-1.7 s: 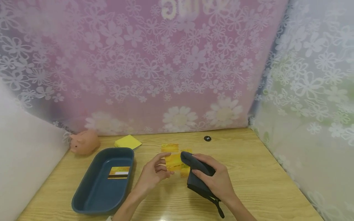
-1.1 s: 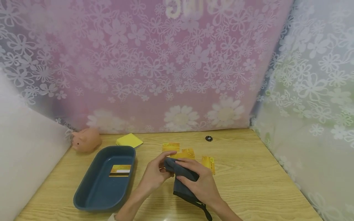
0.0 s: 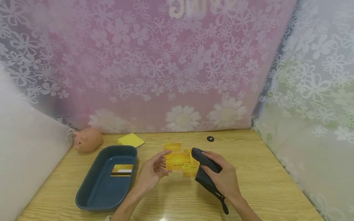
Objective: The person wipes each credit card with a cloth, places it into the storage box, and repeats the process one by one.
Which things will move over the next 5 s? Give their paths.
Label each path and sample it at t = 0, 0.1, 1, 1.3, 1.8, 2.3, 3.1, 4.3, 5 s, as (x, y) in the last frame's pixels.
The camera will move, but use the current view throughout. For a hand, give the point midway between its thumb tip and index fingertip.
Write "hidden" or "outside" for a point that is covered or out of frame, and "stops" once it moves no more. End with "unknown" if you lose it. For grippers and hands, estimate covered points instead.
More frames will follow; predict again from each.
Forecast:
dark gray folded cloth: (207, 172) (210, 171) (192, 178) (185, 182) (193, 178) (206, 177) (210, 175) (189, 180) (203, 173)
left hand: (174, 160) (174, 160) (178, 161) (180, 163) (180, 164) (178, 165) (176, 162) (181, 162) (178, 163)
right hand: (205, 159) (207, 158) (189, 166) (181, 170) (189, 168) (203, 165) (207, 162) (187, 169) (202, 160)

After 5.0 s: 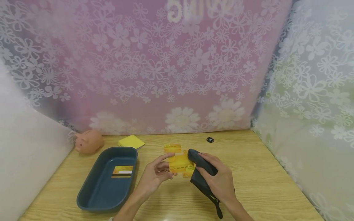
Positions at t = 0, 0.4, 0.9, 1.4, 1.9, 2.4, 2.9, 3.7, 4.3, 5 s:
dark gray folded cloth: (202, 173) (210, 169) (211, 168) (211, 168) (210, 168) (209, 168) (204, 168) (185, 179) (193, 174) (206, 168)
yellow credit card: (181, 164) (179, 161) (176, 159) (173, 165) (175, 163) (175, 159) (178, 157) (177, 155) (176, 159) (180, 159)
left hand: (178, 163) (175, 160) (171, 155) (172, 161) (171, 161) (172, 159) (174, 158) (178, 160) stops
right hand: (201, 160) (209, 157) (211, 156) (211, 156) (210, 155) (209, 156) (203, 156) (181, 167) (190, 163) (205, 156)

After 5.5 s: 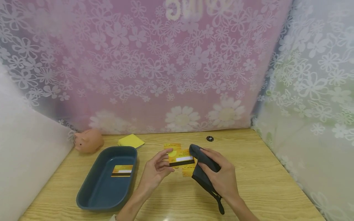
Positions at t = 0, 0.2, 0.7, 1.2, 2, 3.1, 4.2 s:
dark gray folded cloth: (205, 168) (200, 169) (186, 176) (184, 177) (202, 170) (197, 173) (193, 173)
yellow credit card: (181, 158) (180, 158) (179, 152) (178, 153) (179, 159) (177, 156) (174, 158)
right hand: (203, 156) (198, 158) (183, 164) (181, 166) (200, 158) (195, 160) (191, 162)

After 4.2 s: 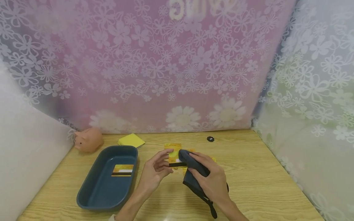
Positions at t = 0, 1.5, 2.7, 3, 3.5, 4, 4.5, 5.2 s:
dark gray folded cloth: (195, 173) (212, 165) (216, 167) (216, 166) (217, 165) (219, 165) (220, 165) (217, 164)
yellow credit card: (176, 158) (123, 157) (123, 169) stops
yellow credit card: (185, 171) (185, 171) (185, 171) (185, 171) (185, 171) (185, 171) (185, 171) (195, 172)
left hand: (177, 159) (120, 157) (119, 165) (119, 164) (136, 155) (170, 158) (188, 164) (191, 169)
right hand: (193, 162) (211, 153) (215, 153) (215, 153) (217, 152) (219, 152) (221, 153) (216, 151)

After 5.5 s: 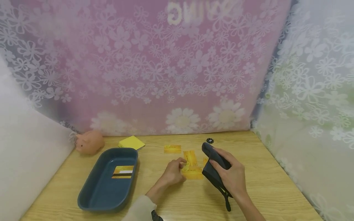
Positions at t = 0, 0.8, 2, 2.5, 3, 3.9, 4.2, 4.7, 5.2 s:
dark gray folded cloth: (216, 166) (216, 167) (191, 177) (190, 177) (200, 172) (197, 175) (188, 178) (189, 177) (195, 173)
yellow credit card: (192, 173) (192, 173) (184, 154) (173, 161) (179, 162) (179, 160) (182, 155) (181, 155) (178, 160)
left hand: (190, 171) (189, 172) (186, 159) (179, 160) (176, 160) (178, 159) (179, 159) (180, 160) (178, 159)
right hand: (215, 153) (215, 155) (188, 165) (187, 166) (199, 161) (195, 164) (185, 167) (186, 167) (193, 162)

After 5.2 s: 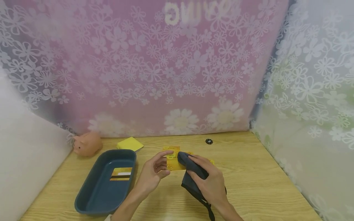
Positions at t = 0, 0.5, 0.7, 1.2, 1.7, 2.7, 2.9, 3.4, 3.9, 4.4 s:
dark gray folded cloth: (194, 175) (203, 171) (205, 171) (201, 173) (182, 183) (199, 176) (204, 175) (207, 173) stops
right hand: (192, 164) (201, 160) (205, 159) (199, 161) (180, 171) (198, 165) (203, 163) (206, 161) stops

